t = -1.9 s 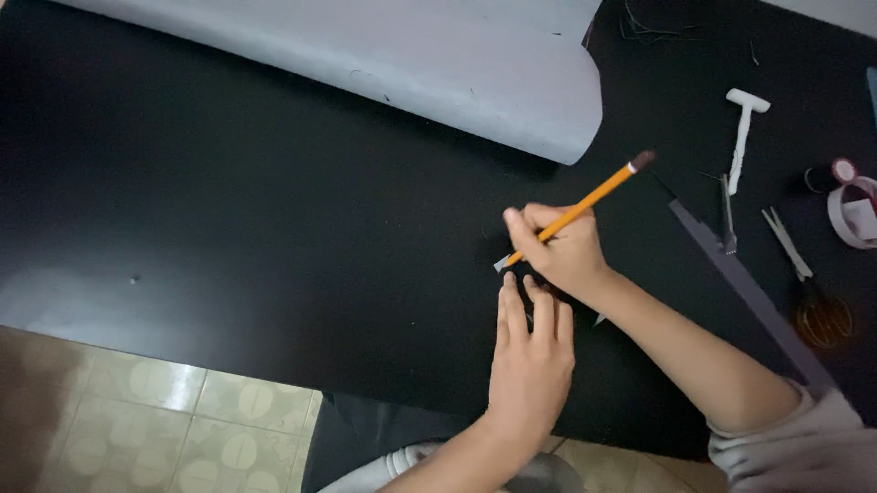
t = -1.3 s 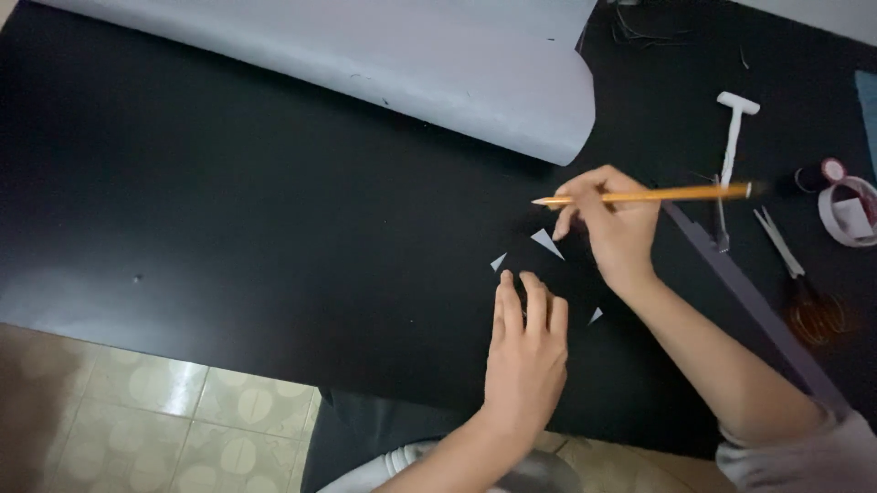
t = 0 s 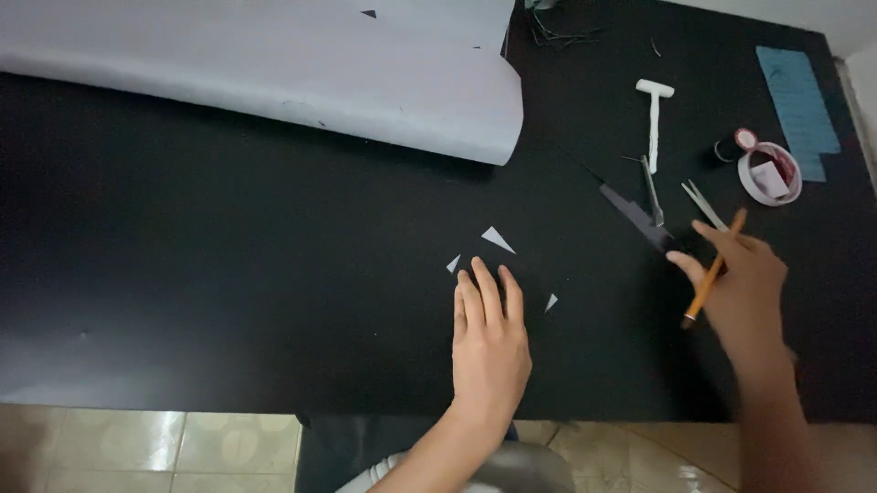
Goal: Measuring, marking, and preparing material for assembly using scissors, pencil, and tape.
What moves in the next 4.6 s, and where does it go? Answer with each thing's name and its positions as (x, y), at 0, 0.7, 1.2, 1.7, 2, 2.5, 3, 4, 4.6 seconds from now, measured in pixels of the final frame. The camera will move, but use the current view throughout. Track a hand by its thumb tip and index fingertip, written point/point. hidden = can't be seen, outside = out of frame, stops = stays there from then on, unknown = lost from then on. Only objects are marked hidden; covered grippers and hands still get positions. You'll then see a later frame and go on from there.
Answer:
orange pencil: (714, 268) (719, 360) (709, 331) (705, 334) (717, 437) (725, 345) (608, 312) stops
long translucent grey ruler: (678, 260) (681, 325) (678, 322) (678, 314) (683, 348) (646, 311) stops
metal pronged punch: (652, 192) (652, 192) (652, 192) (652, 192) (652, 192) (652, 192) (652, 183) (506, 188) (489, 203)
right hand: (677, 263)/(694, 227) (671, 351)/(687, 315) (674, 333)/(686, 283) (671, 337)/(682, 271) (659, 426)/(676, 358) (670, 307)/(684, 286) (653, 211)/(654, 200) (495, 210)/(484, 215) (479, 223)/(475, 224)

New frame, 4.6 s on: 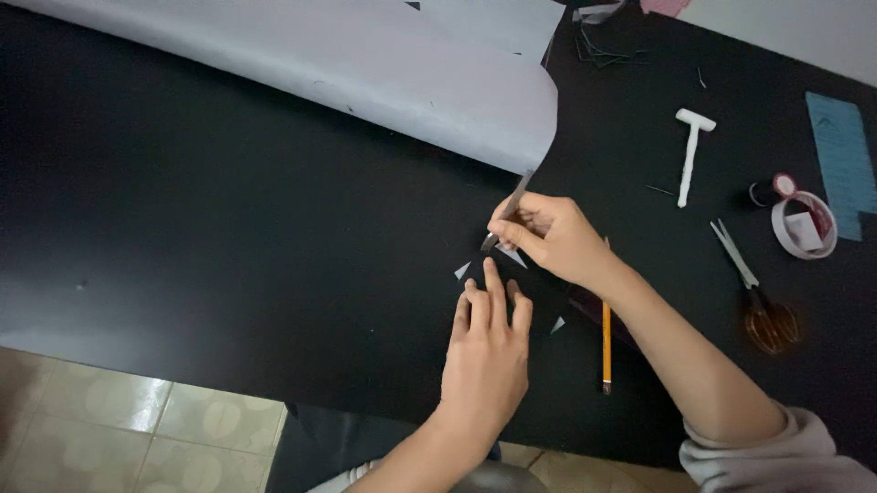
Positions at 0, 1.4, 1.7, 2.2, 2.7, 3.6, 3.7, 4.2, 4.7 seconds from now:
metal pronged punch: (508, 210) (529, 212) stops
white tape roll: (804, 225) (804, 225) (804, 225) (804, 225) (804, 225) (804, 225) (804, 225) (813, 226) outside
left hand: (516, 335)/(514, 286) (460, 361)/(474, 323) (521, 381)/(514, 324) (533, 370)/(519, 319) (533, 373)/(517, 342) (531, 374)/(516, 348) (533, 377)/(517, 344) (540, 383)/(537, 340) (514, 386)/(528, 359)
right hand: (496, 228)/(490, 229) (543, 322)/(546, 307) (545, 302)/(550, 307) (849, 217)/(787, 221) (539, 355)/(524, 324) (550, 351)/(545, 320) (636, 318)/(637, 291) (796, 258)/(808, 244) outside

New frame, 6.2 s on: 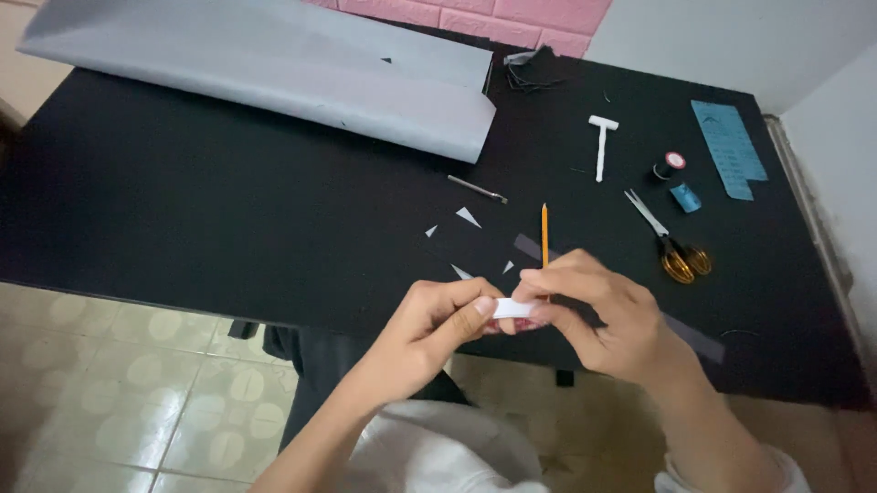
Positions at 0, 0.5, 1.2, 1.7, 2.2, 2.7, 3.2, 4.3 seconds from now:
white tape roll: (513, 316) (519, 329) (525, 322) (548, 313) (556, 294) (595, 196) (593, 188) (586, 204)
orange-handled scissors: (665, 236) (665, 236) (665, 236) (665, 236) (665, 236) (667, 234) (670, 233) (681, 247)
strip of white tape: hidden hidden hidden hidden (635, 225) (660, 139) (639, 145) (630, 159)
left hand: (495, 302)/(512, 335) (512, 296)/(531, 334) (527, 289)/(538, 326) (563, 262)/(571, 305) (553, 234)/(573, 245) (671, 146)/(667, 134) (654, 135)/(653, 137) (649, 149)/(651, 145)
right hand: (535, 309)/(532, 278) (554, 315)/(553, 260) (557, 306)/(600, 240) (597, 275)/(577, 265) (660, 211)/(650, 215) (673, 143)/(668, 147) (693, 254)/(701, 247) (674, 285)/(712, 266)

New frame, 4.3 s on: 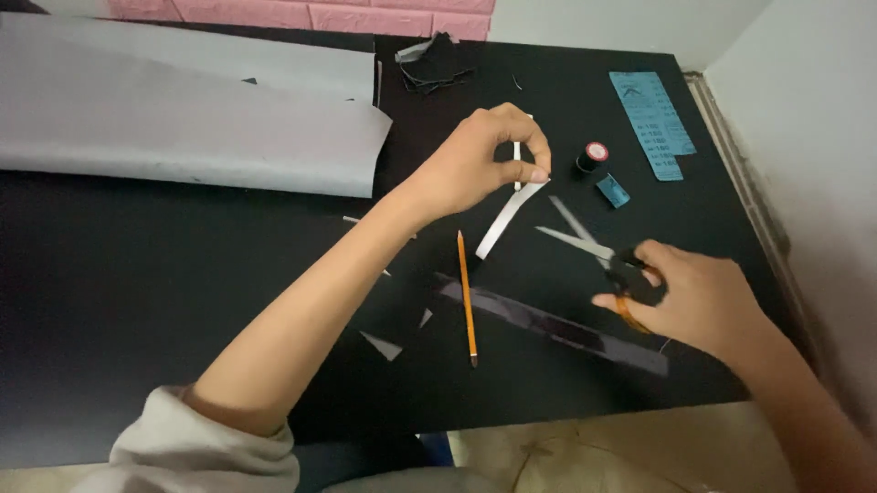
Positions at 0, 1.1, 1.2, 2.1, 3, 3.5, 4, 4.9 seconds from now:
white tape roll: (502, 226) (490, 202) stops
orange-handled scissors: (610, 259) (601, 202) (582, 229) (377, 356) (380, 376) (381, 406) (426, 336) (398, 358)
strip of white tape: (526, 193) (461, 139) (422, 139) (316, 321) (250, 285) (291, 271) (264, 269) (343, 287)
small piece of white tape: hidden hidden hidden hidden hidden hidden (235, 343) (286, 356)
left hand: (546, 177)/(546, 176) (437, 149)/(427, 111) (397, 168)/(386, 129) (262, 386)/(268, 336) (254, 349)/(228, 286) (282, 372)/(266, 266) (236, 367)/(244, 273) (276, 368)/(322, 284)
right hand: (605, 309)/(643, 281) (588, 215)/(562, 237) (574, 254)/(531, 279) (353, 416)/(355, 419) (366, 447)/(359, 446) (422, 484)/outside (404, 403)/(388, 408) (383, 412)/(374, 420)

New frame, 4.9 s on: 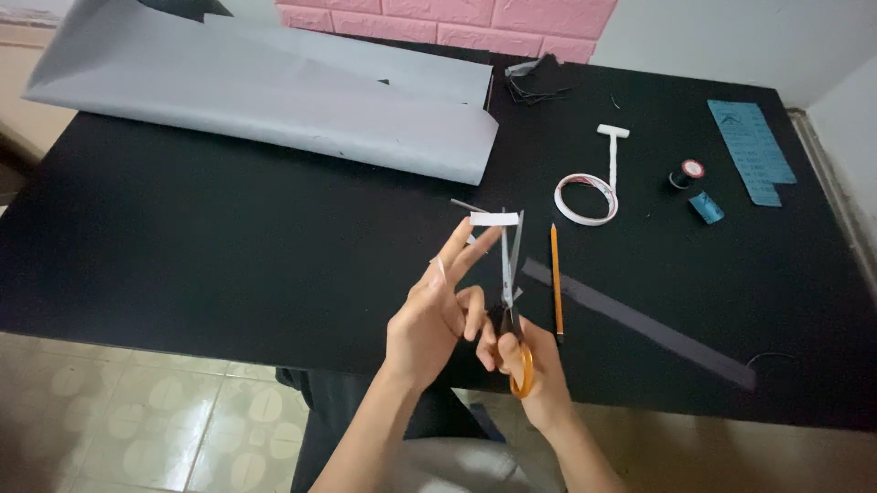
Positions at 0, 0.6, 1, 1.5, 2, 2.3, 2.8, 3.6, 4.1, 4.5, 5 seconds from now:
orange-handled scissors: (508, 304) (505, 295) (497, 316) (576, 295) (588, 265) (624, 269) (455, 387) (487, 307) (486, 304) (561, 259) (587, 242)
strip of white tape: (495, 219) (487, 225) (429, 196) (475, 239) (500, 271) (458, 268) (458, 201) (471, 232) (474, 237) (412, 210) (408, 219)
small piece of white tape: (441, 268) (445, 270) (441, 245) (415, 241) (435, 259) (404, 259) (395, 231) (401, 246) (413, 247) (380, 242) (384, 254)
left hand: (441, 269)/(470, 220) (444, 271)/(472, 228) (426, 248)/(413, 193) (421, 256)/(456, 236) (432, 270)/(486, 262) (401, 270)/(448, 249) (398, 242)/(445, 202) (404, 254)/(462, 233) (416, 256)/(470, 238) (376, 251)/(410, 211) (380, 256)/(408, 217)
right hand: (501, 337)/(485, 350) (485, 335)/(482, 342) (485, 375)/(509, 361) (542, 329)/(530, 326) (518, 283)/(530, 279) (561, 272)/(569, 268) (448, 354)/(444, 323) (485, 346)/(473, 374) (468, 337)/(480, 375) (528, 290)/(542, 287) (600, 274)/(622, 243)

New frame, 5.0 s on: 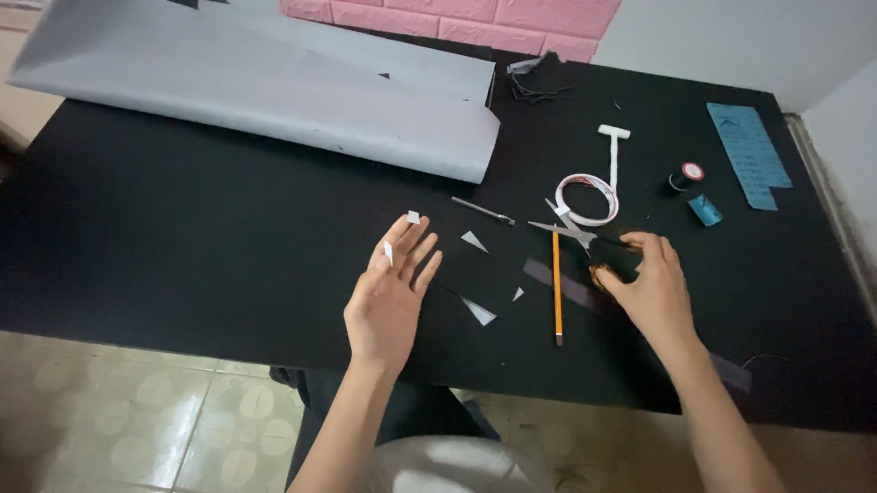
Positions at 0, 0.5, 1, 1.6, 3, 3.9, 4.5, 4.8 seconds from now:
orange-handled scissors: (589, 242) (572, 237) stops
strip of white tape: (412, 218) (489, 251) (489, 285) (470, 219) hidden hidden hidden hidden
small piece of white tape: (388, 253) (438, 264) (459, 318) (501, 303) (490, 340) (487, 333) stops
left hand: (384, 256)/(412, 215) (430, 272)/(480, 248) (456, 317)/(488, 289) (495, 303)/(462, 259) (488, 344)/(479, 305) (480, 337)/(475, 321) stops
right hand: (601, 275)/(624, 245) (558, 260)/(552, 248) (499, 295)/(488, 289) (477, 225)/(473, 226) (498, 307)/(504, 274) (495, 307)/(503, 277) (497, 308)/(505, 273) (500, 306)/(506, 270)

